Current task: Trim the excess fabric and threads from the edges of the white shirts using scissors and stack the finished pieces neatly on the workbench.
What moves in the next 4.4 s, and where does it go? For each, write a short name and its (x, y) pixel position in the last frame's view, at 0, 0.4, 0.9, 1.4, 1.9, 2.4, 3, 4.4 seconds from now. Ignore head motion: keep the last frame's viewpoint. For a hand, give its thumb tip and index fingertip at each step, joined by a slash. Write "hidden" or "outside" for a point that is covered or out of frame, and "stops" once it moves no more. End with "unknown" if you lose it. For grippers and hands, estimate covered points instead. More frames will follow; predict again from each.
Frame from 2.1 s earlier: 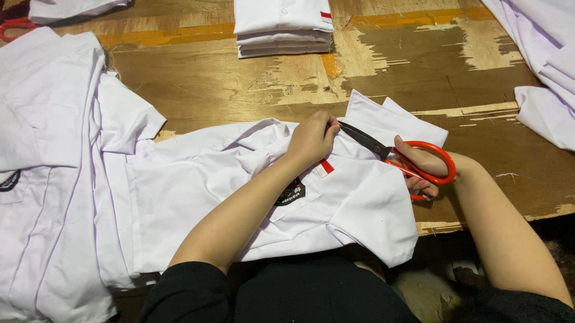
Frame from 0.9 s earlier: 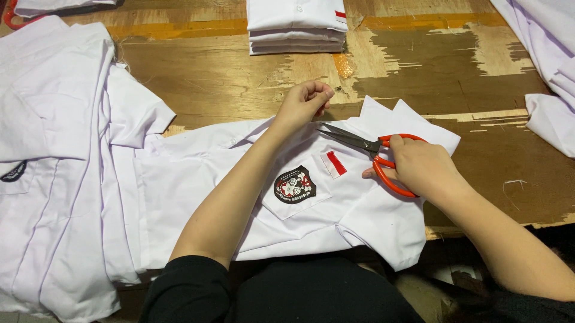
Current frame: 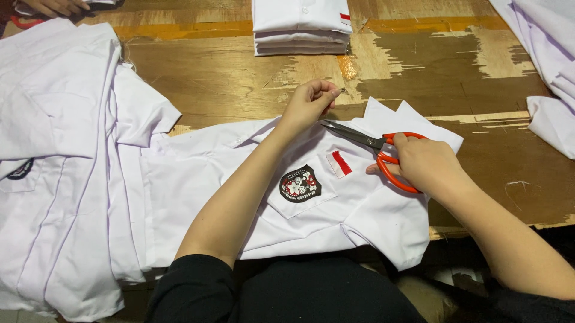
red-handled scissors: (379, 145) (377, 140) (384, 107) (373, 101) (379, 89) (432, 76) (483, 57) (431, 168)
white shirt with badge: (295, 185) (294, 185) (287, 185) (287, 185) (281, 187) (285, 186) (284, 176) (287, 175)
left hand: (338, 92)/(338, 91) (340, 91)/(340, 91) (294, 63)/(296, 62) (222, 74)/(230, 48) (216, 48)/(208, 52) (164, 183)/(157, 175) (118, 187)/(142, 165) (265, 173)/(265, 165)
right hand: (372, 171)/(402, 155) (375, 165)/(400, 149) (368, 132)/(404, 122) (360, 118)/(380, 122) (366, 104)/(397, 109) (401, 107)/(420, 97) (442, 97)/(461, 88) (402, 182)/(408, 182)

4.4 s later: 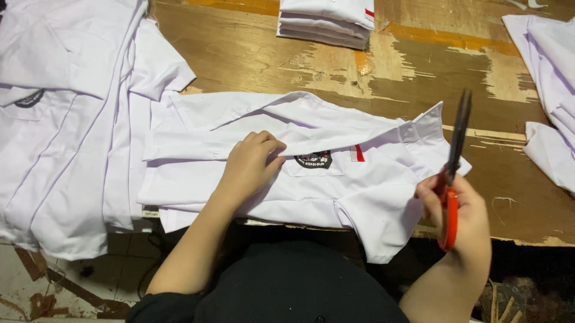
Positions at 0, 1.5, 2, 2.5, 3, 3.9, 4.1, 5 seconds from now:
red-handled scissors: (450, 179) (436, 157) (330, 197) (311, 204) (309, 204) (305, 204) (304, 203) (349, 179)
white shirt with badge: (301, 166) (305, 163) (308, 162) (312, 163) (315, 163) (316, 164) (314, 163) (312, 159)
left hand: (283, 159)/(284, 150) (265, 139)/(267, 140) (267, 139)/(269, 139) (269, 141)/(270, 141) (268, 141)/(269, 142) (268, 143)/(269, 143) (268, 143)/(269, 143) (277, 141)/(280, 137)
right hand: (419, 188)/(424, 190) (407, 153)/(415, 162) (346, 184)/(317, 228) (323, 190)/(302, 235) (322, 190)/(300, 235) (316, 190)/(302, 232) (313, 191)/(301, 232) (371, 169)/(336, 210)

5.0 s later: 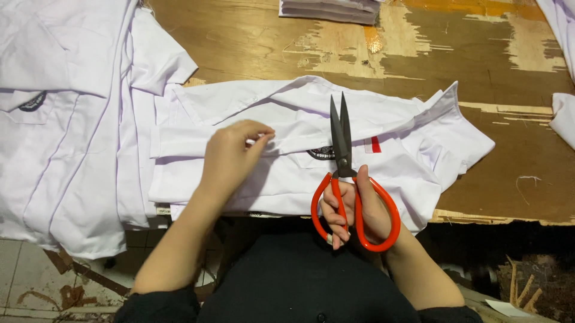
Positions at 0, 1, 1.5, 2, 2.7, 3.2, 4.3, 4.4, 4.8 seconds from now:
red-handled scissors: (345, 174) (332, 151) (332, 169) (336, 198) (324, 195) (326, 197) (320, 187) (318, 186) (320, 191)
white shirt with badge: (307, 153) (314, 148) (315, 155) (324, 159) (325, 158) stops
left hand: (268, 137)/(271, 133) (274, 56)/(272, 49) (281, 163)/(278, 156) (283, 154)/(278, 159) (283, 155)/(284, 158) (282, 154)/(280, 161) (283, 157)/(284, 163) (282, 157)/(284, 163) (275, 153)/(277, 158)
right hand: (368, 163)/(333, 207) (350, 140)/(321, 180) (352, 154)/(321, 200) (345, 178)/(338, 232) (332, 176)/(325, 228) (335, 179)/(330, 229) (332, 166)/(319, 217) (331, 165)/(316, 216) (331, 170)/(316, 224)

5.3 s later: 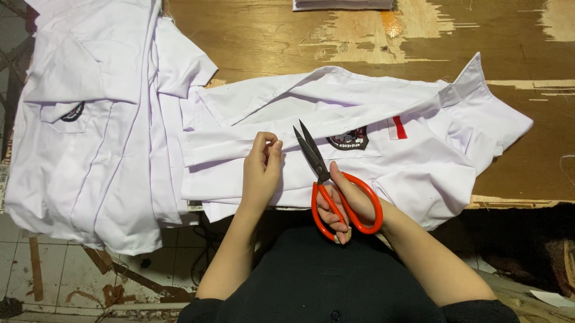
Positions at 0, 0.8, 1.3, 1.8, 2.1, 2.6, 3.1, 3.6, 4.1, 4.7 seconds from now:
red-handled scissors: (324, 179) (322, 173) (343, 176) (312, 163) (301, 155) (293, 153) (292, 154) (308, 154) (393, 103) (463, 50)
white shirt with badge: (334, 144) (333, 144) (333, 144) (330, 137) (329, 130) (329, 129) (329, 129) (329, 130) (333, 139) (330, 145)
left hand: (278, 143)/(280, 147) (278, 144)/(281, 148) (234, 134)/(235, 135) (218, 133)/(218, 136) (217, 135)/(219, 138) (223, 137)/(223, 139) (217, 134)/(218, 137) (208, 132)/(208, 135) (237, 28)/(240, 30) (298, 95)/(299, 85)
right hand: (334, 160)/(323, 208) (329, 156)/(322, 203) (338, 182)/(347, 201) (302, 183)/(338, 163) (302, 176)/(328, 155) (297, 171)/(319, 152) (296, 171)/(318, 158) (307, 174)/(333, 159) (375, 117)/(411, 130) (429, 69)/(445, 68)

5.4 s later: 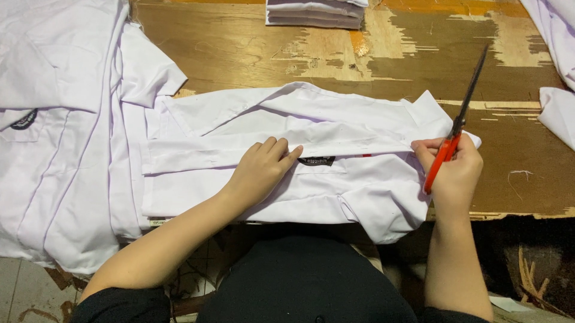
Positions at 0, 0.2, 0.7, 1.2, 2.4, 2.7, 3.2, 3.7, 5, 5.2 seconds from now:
red-handled scissors: (456, 128) (456, 152) (480, 129) (508, 151) (436, 207) (397, 228) (386, 220) (390, 220) (403, 221) (401, 226)
white shirt with badge: (304, 160) (304, 160) (304, 156) (302, 158) (300, 156) (302, 157) (305, 156) (306, 154) (308, 154) (316, 154)
left hand: (283, 159)/(297, 148) (284, 162)/(297, 153) (290, 165)/(297, 156) (273, 163)/(284, 153) (340, 168)/(334, 164) (347, 173)/(340, 172) (348, 174)/(339, 180) (346, 173)/(337, 179) (337, 172)/(334, 178) (310, 154)/(314, 160)
right hand: (415, 143)/(430, 145) (411, 161)/(424, 158) (435, 133)/(453, 144) (447, 153)/(476, 162) (449, 233)/(403, 220) (421, 232)/(384, 260) (397, 215)/(375, 252) (400, 215)/(388, 253) (412, 232)/(407, 255) (394, 257)/(406, 253)

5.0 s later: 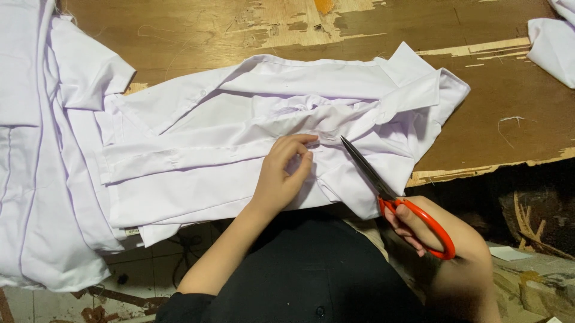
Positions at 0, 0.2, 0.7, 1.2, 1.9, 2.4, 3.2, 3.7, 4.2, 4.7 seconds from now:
red-handled scissors: (388, 196) (387, 200) (354, 166) (352, 165) (351, 165) (367, 161) (466, 50) (470, 59) (482, 139) (466, 163)
white shirt with badge: (271, 144) (279, 142) (273, 139) (271, 140) (270, 140) (272, 145) (272, 145) (276, 156) (280, 159) (280, 147)
left hand: (310, 156)/(307, 163) (276, 141)/(282, 147) (263, 141)/(271, 149) (264, 143)/(272, 150) (263, 143)/(272, 149) (252, 136)/(257, 143) (222, 53)/(225, 16) (204, 58)/(205, 33) (327, 113)/(340, 82) (366, 168)/(365, 160)
right hand: (397, 207)/(396, 229) (382, 234)/(395, 227) (346, 203)/(386, 167) (353, 192)/(385, 168) (352, 188)/(389, 170) (362, 193)/(396, 166) (436, 78)/(444, 80) (464, 70)/(446, 89) (420, 164)/(456, 157) (434, 158)/(448, 173)

